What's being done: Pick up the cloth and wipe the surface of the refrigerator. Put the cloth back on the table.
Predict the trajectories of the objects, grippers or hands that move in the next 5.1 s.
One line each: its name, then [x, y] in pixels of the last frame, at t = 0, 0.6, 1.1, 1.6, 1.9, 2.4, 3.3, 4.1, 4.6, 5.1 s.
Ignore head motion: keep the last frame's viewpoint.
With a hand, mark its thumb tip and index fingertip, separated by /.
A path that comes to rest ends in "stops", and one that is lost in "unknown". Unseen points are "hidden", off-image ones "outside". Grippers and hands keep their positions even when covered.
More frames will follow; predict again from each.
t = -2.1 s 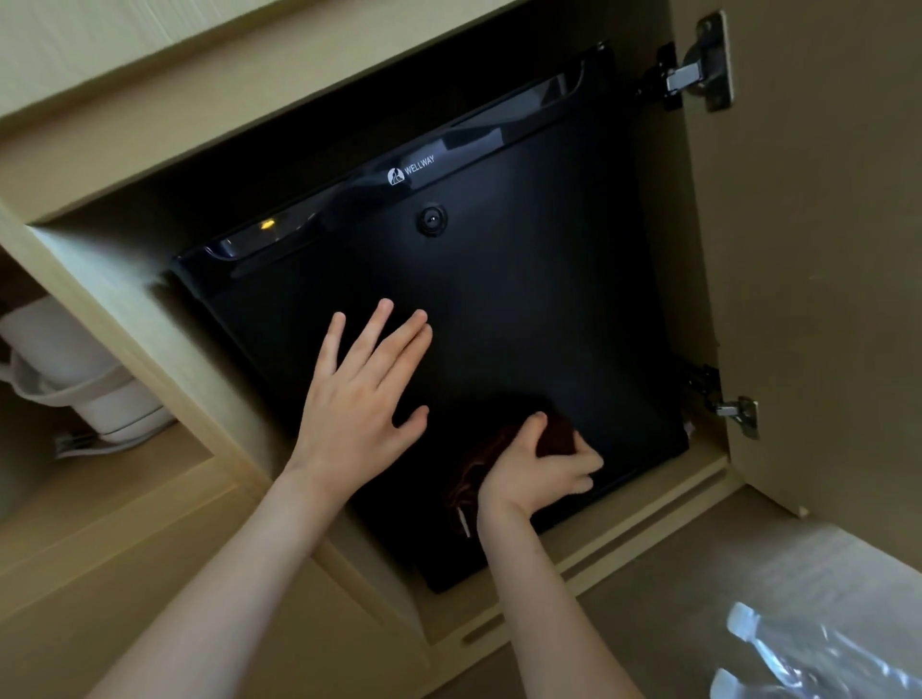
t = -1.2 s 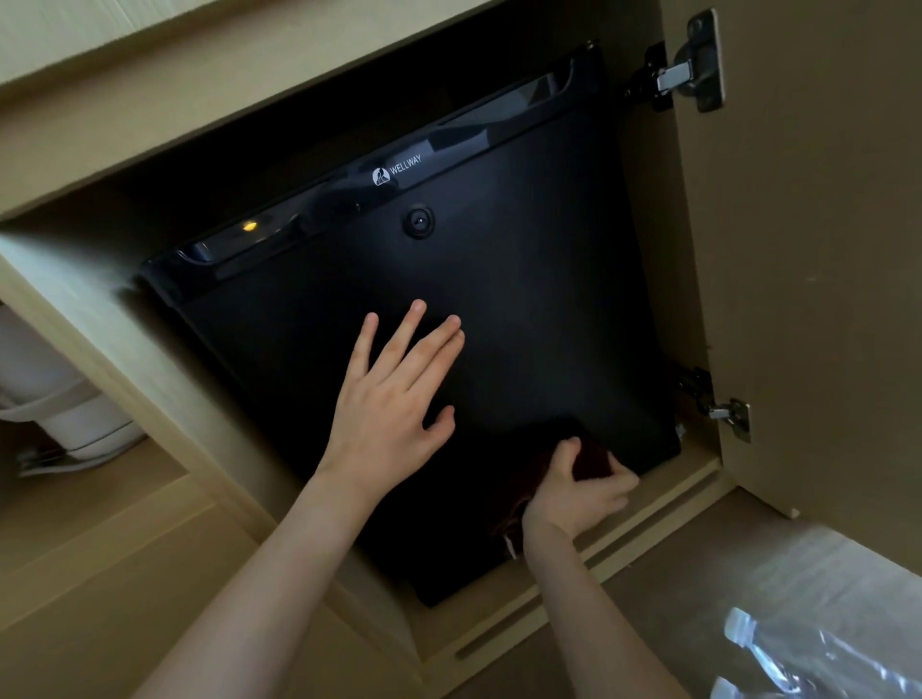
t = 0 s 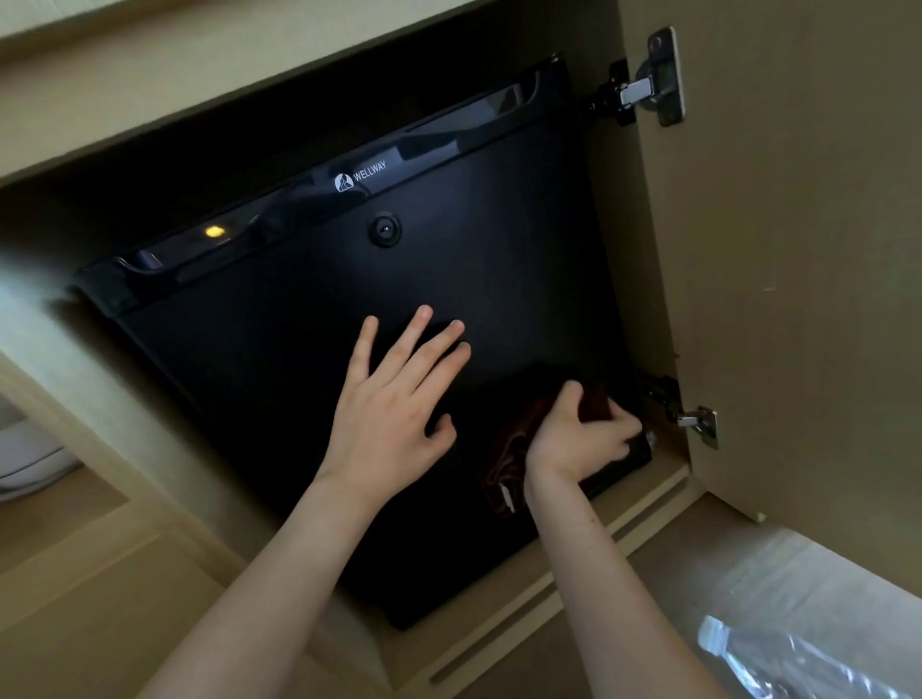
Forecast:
dark brown cloth: [540, 435] [545, 415] [551, 422] [478, 448] [461, 521] [389, 499] [445, 519] [523, 565] hidden hidden
left hand: [440, 407]/[458, 338] [448, 405]/[466, 337] [451, 406]/[468, 339] [388, 412]/[398, 340] [361, 418]/[371, 346] [327, 430]/[344, 353] [339, 421]/[364, 369] [380, 592]/[394, 556] unknown
right hand: [573, 381]/[605, 398] [562, 358]/[595, 366] [574, 363]/[605, 373] [514, 393]/[547, 406] [481, 475]/[513, 489] [394, 454]/[436, 458] [477, 464]/[506, 479] [503, 498]/[525, 462] unknown

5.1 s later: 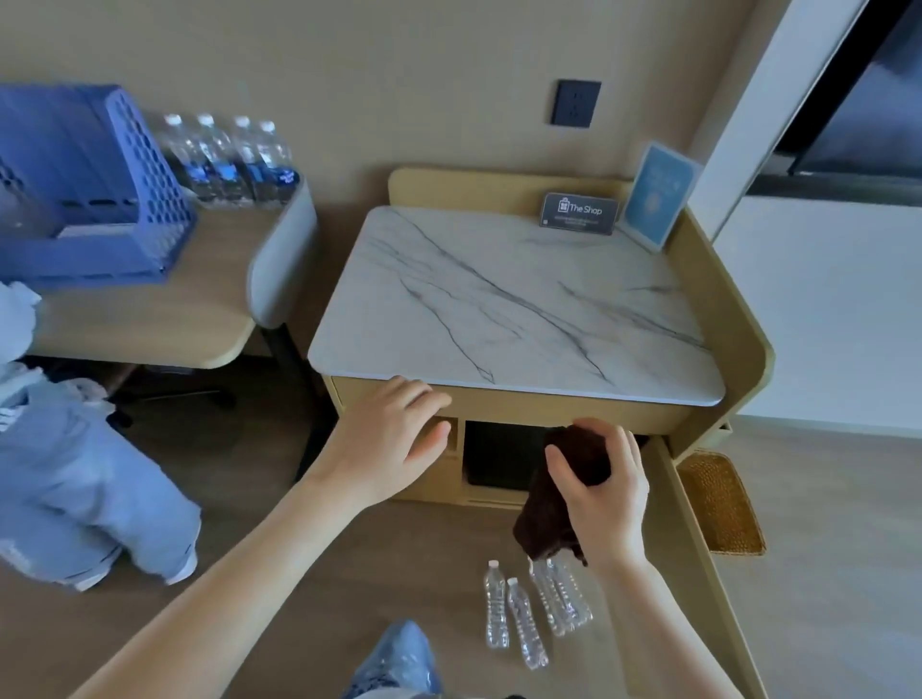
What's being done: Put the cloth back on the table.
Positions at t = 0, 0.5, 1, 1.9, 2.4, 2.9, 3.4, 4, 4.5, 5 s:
dark brown cloth: [559, 490] [514, 488] [426, 367] [383, 248] [405, 298] [410, 309] [416, 299] [403, 237] [398, 216] [402, 217]
left hand: [440, 425]/[441, 406] [421, 457]/[420, 442] [335, 338]/[341, 337] [347, 240]/[348, 240] [363, 257]/[367, 258] [377, 272]/[384, 269] [373, 273]/[377, 262] [360, 246]/[360, 236] stops
right hand: [548, 453]/[573, 427] [498, 450]/[517, 424] [417, 342]/[430, 318] [385, 212]/[395, 206] [416, 266]/[433, 266] [423, 282]/[451, 278] [400, 292]/[406, 278] [392, 232]/[398, 222] [394, 213]/[399, 204] [394, 263]/[405, 260]

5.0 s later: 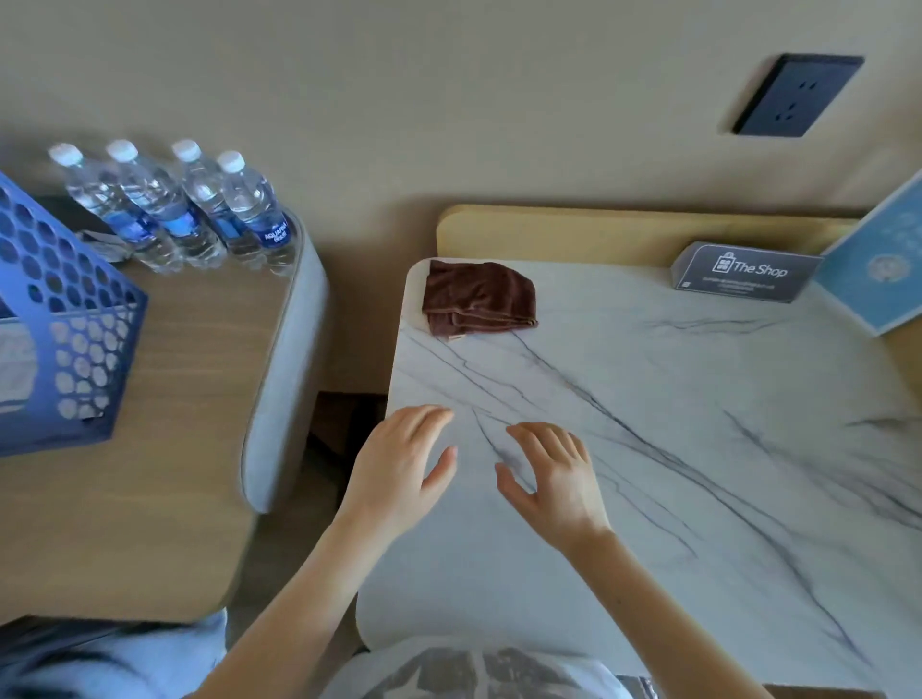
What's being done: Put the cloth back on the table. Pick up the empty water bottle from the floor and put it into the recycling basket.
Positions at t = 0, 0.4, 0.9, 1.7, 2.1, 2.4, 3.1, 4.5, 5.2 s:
left hand: [450, 449]/[448, 416] [450, 536]/[447, 498] [478, 638]/[470, 583] outside outside outside outside outside outside
right hand: [504, 464]/[514, 439] [547, 537]/[555, 505] [563, 611]/[575, 567] outside outside outside outside outside outside

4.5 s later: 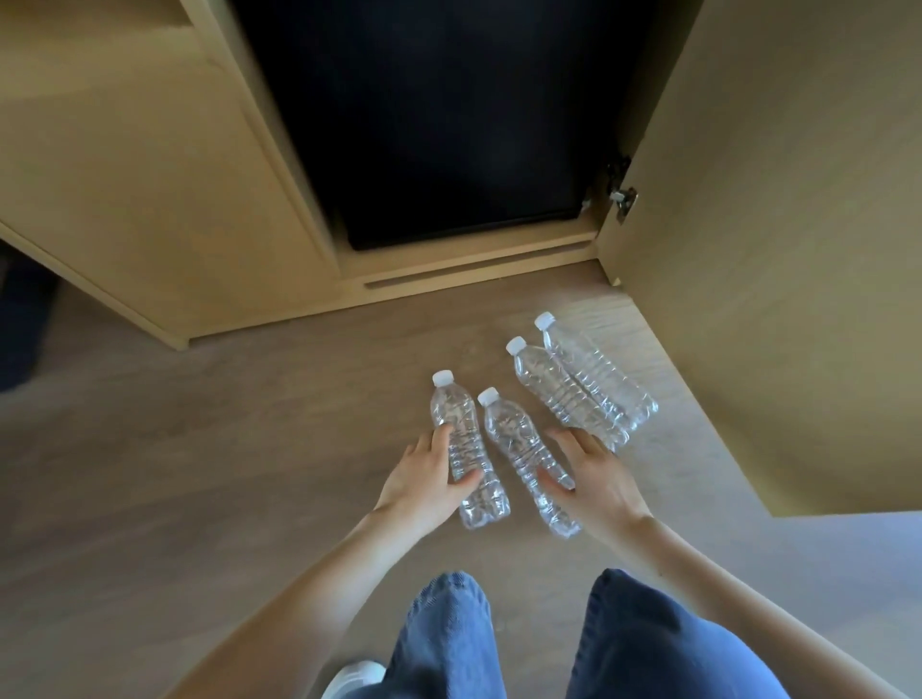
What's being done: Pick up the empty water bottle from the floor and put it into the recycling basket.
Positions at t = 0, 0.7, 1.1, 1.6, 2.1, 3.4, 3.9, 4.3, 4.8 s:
empty clear plastic bottle: [468, 451] [477, 441] [447, 391] hidden hidden hidden hidden hidden hidden
empty clear plastic bottle: [529, 461] [526, 457] [524, 406] hidden hidden hidden hidden hidden hidden
left hand: [481, 465]/[449, 419] [498, 468]/[473, 459] [468, 437]/[442, 413] unknown
right hand: [540, 473]/[550, 436] [518, 487]/[543, 434] [515, 443]/[546, 376] unknown

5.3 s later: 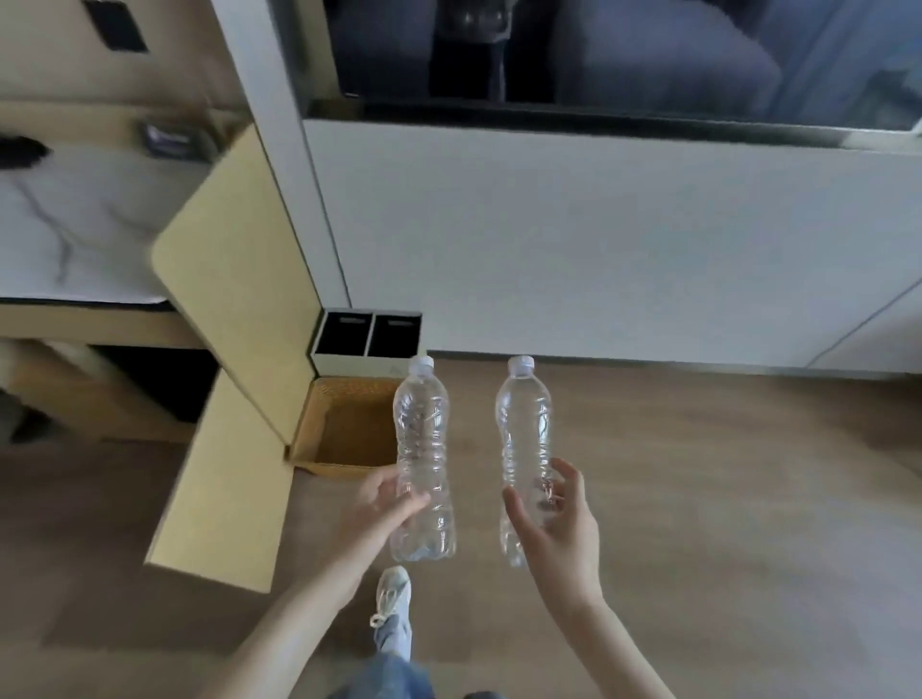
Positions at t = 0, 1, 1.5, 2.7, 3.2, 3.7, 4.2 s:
empty clear plastic bottle: [422, 461] [272, 298] [315, 347] [327, 424] [325, 431] stops
empty clear plastic bottle: [524, 458] [339, 298] [354, 343] [347, 430] stops
left hand: [433, 501]/[421, 471] [290, 332]/[279, 335] [327, 371]/[312, 369] [333, 440]/[325, 436] [329, 431]/[319, 428] [320, 337]/[320, 338] [288, 246]/[287, 236]
right hand: [505, 493]/[540, 464] [335, 323]/[351, 305] [349, 358]/[363, 347] [339, 443]/[356, 435] [339, 434]/[356, 425] [335, 347]/[341, 345] [327, 253]/[337, 244]

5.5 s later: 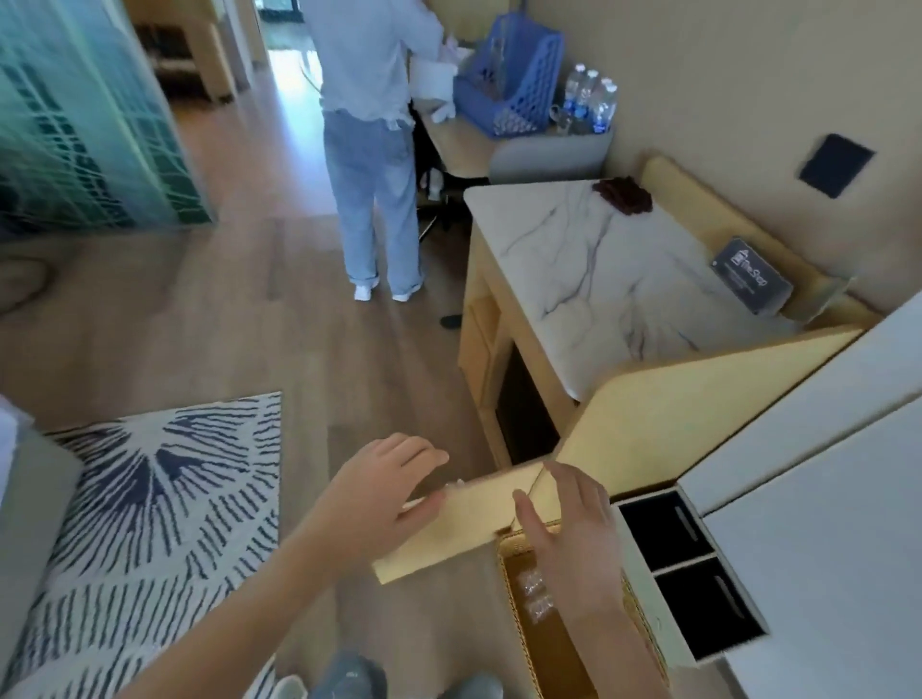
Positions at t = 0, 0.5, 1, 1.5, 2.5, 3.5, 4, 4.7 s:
left hand: [443, 487]/[447, 462] [54, 498]/[81, 470] [118, 401]/[146, 387] [246, 273]/[266, 277] [333, 288]/[348, 293] [408, 469]/[418, 469] [419, 500]/[422, 492] [408, 496]/[408, 488]
right hand: [520, 499]/[543, 468] [210, 490]/[256, 462] [262, 420]/[293, 403] [341, 321]/[369, 319] [347, 350]/[359, 358] [415, 503]/[424, 508] [424, 512]/[442, 522] [412, 507]/[423, 520]

